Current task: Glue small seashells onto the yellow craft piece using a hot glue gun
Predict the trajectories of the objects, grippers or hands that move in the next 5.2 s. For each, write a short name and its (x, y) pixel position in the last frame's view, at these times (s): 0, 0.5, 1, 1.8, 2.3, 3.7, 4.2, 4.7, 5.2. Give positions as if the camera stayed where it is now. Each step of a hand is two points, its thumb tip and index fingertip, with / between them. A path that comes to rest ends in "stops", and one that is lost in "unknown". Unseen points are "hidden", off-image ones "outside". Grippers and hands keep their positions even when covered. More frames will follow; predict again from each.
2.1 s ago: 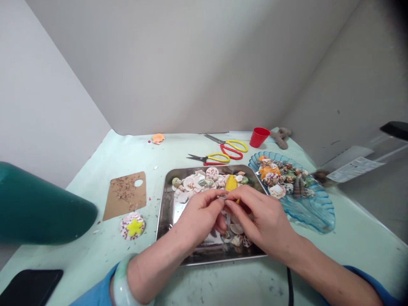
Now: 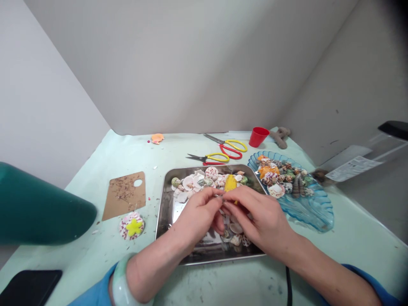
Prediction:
left hand: (224, 198)/(229, 197) (223, 198)/(230, 196) (221, 198)/(227, 196) (223, 199)/(228, 197) (224, 197)/(229, 195) (227, 194)/(227, 193) (226, 193)/(228, 195) (224, 192)/(222, 200) (223, 191)/(222, 200)

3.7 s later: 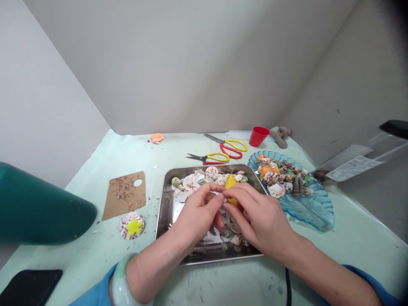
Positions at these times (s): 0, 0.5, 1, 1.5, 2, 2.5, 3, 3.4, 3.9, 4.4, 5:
left hand: (227, 194)/(227, 193) (226, 193)/(227, 195) (224, 192)/(222, 200) (223, 191)/(221, 200) (223, 193)/(223, 201) (224, 196)/(226, 195) stops

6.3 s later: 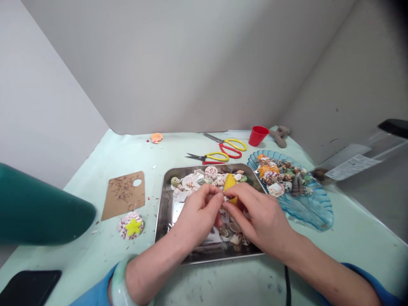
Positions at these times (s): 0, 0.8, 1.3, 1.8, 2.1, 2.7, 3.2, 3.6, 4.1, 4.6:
left hand: (224, 194)/(224, 200) (229, 197)/(224, 200) (230, 197)/(225, 201) (231, 196)/(225, 201) (232, 199)/(225, 200) (233, 197)/(227, 200) (234, 198)/(227, 201) stops

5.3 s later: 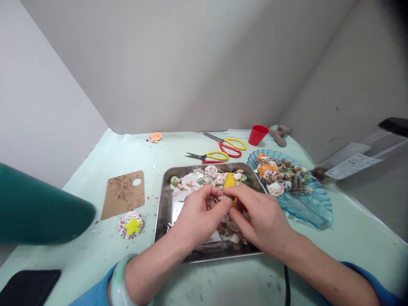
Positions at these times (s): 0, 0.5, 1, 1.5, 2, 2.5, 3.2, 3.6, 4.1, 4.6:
right hand: (233, 206)/(223, 198) (233, 206)/(224, 198) (232, 205)/(224, 200) (232, 206)/(223, 200) (232, 205)/(223, 199) (231, 203)/(231, 196) (232, 203)/(228, 201) stops

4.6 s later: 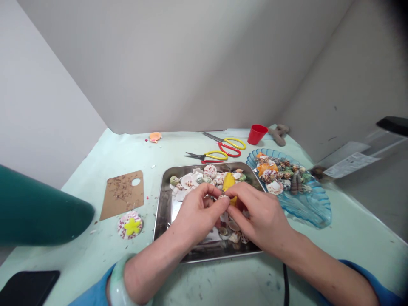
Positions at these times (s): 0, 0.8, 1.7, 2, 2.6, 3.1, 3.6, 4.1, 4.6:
left hand: (231, 198)/(223, 199) (230, 196)/(222, 197) (228, 195)/(223, 191) (228, 196)/(223, 192) (229, 195)/(224, 193) (229, 196)/(224, 194) (229, 196)/(225, 193) (228, 193)/(223, 193) (225, 191)/(225, 193)

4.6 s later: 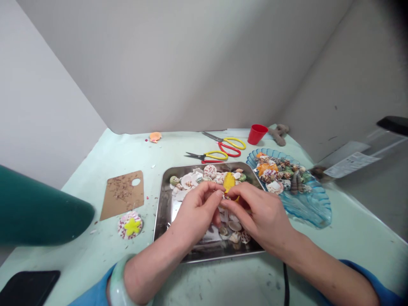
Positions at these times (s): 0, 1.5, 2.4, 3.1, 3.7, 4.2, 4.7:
left hand: (225, 191)/(225, 193) (230, 198)/(223, 197) (226, 192)/(222, 194) (226, 194)/(222, 196) stops

